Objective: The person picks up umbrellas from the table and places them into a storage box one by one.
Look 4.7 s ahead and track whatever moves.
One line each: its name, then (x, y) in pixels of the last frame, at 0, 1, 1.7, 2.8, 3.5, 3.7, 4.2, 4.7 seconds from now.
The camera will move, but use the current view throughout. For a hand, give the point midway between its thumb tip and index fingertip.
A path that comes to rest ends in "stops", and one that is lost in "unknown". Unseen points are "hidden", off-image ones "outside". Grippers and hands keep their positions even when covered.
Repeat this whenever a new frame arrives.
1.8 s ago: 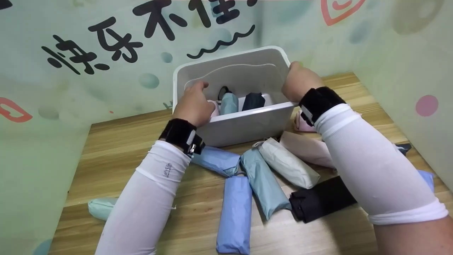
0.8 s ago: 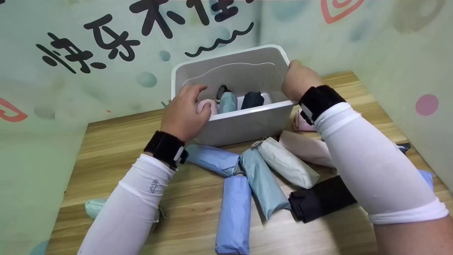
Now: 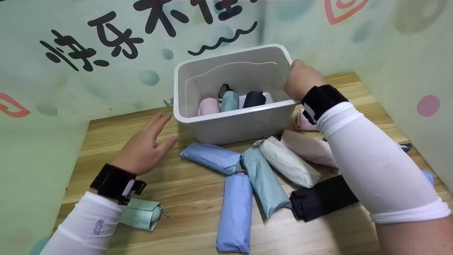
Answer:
mint green folded umbrella: (131, 213) (131, 213) (129, 213) (137, 198) (145, 192) (147, 192) (151, 190) (152, 189)
left hand: (174, 119) (132, 175) (125, 190) (134, 182) (142, 178) (144, 178) (149, 179) (152, 182)

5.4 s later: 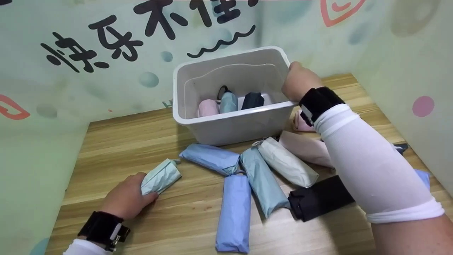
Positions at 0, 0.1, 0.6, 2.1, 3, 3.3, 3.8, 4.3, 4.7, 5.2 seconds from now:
mint green folded umbrella: (151, 186) (152, 183) (148, 170) (171, 118) (189, 85) (187, 84) (191, 81) (201, 82) (208, 87) (209, 87)
left hand: (151, 181) (152, 179) (148, 165) (171, 109) (189, 76) (188, 74) (189, 73) (196, 73) (210, 76) (215, 81)

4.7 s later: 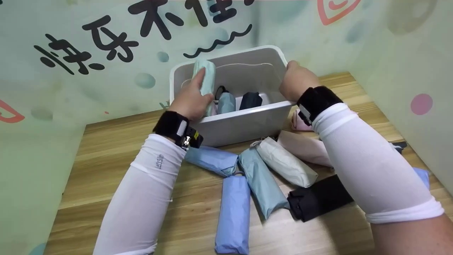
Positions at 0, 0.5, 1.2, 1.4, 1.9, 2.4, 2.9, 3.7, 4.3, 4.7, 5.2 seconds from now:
mint green folded umbrella: (205, 87) (206, 87) (218, 101) (213, 101) stops
left hand: (207, 76) (212, 81) (209, 91) (212, 91) (218, 90) (220, 88) (220, 90) (204, 136) (208, 150) (207, 152) (208, 154)

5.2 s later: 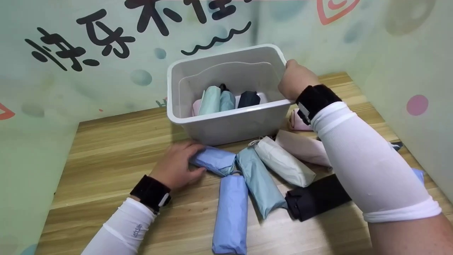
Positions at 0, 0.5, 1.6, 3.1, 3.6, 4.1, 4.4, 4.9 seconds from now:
light blue folded umbrella: (207, 159) (208, 159) (205, 166) (201, 162) (205, 153) (214, 128) (212, 101) (195, 76)
left hand: (205, 153) (207, 154) (205, 163) (199, 158) (204, 149) (210, 126) (209, 103) (196, 68)

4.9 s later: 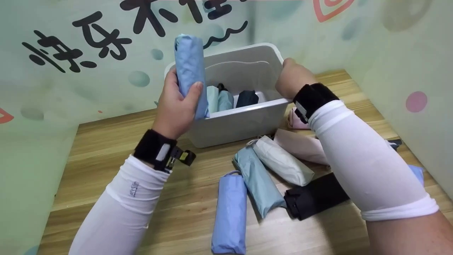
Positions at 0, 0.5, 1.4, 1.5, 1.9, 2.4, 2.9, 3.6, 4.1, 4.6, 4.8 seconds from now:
light blue folded umbrella: (191, 76) (191, 77) (194, 83) (194, 83) (195, 84) (196, 85) (196, 85) (202, 91) (214, 98) (241, 95) (241, 95)
left hand: (192, 69) (191, 69) (188, 73) (188, 73) (187, 75) (188, 75) (189, 75) (193, 77) (201, 82) (208, 86) (209, 86)

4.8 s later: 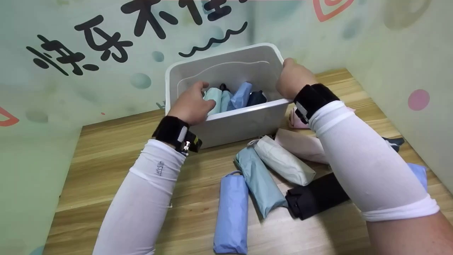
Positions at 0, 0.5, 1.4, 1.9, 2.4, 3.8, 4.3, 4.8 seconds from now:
periwinkle blue folded umbrella: (231, 213) (231, 213) (231, 213) (231, 213) (232, 214) (205, 193) (196, 187) (194, 185)
left hand: (209, 87) (211, 84) (229, 127) (239, 168) (245, 191) (214, 175) (202, 169) (198, 168)

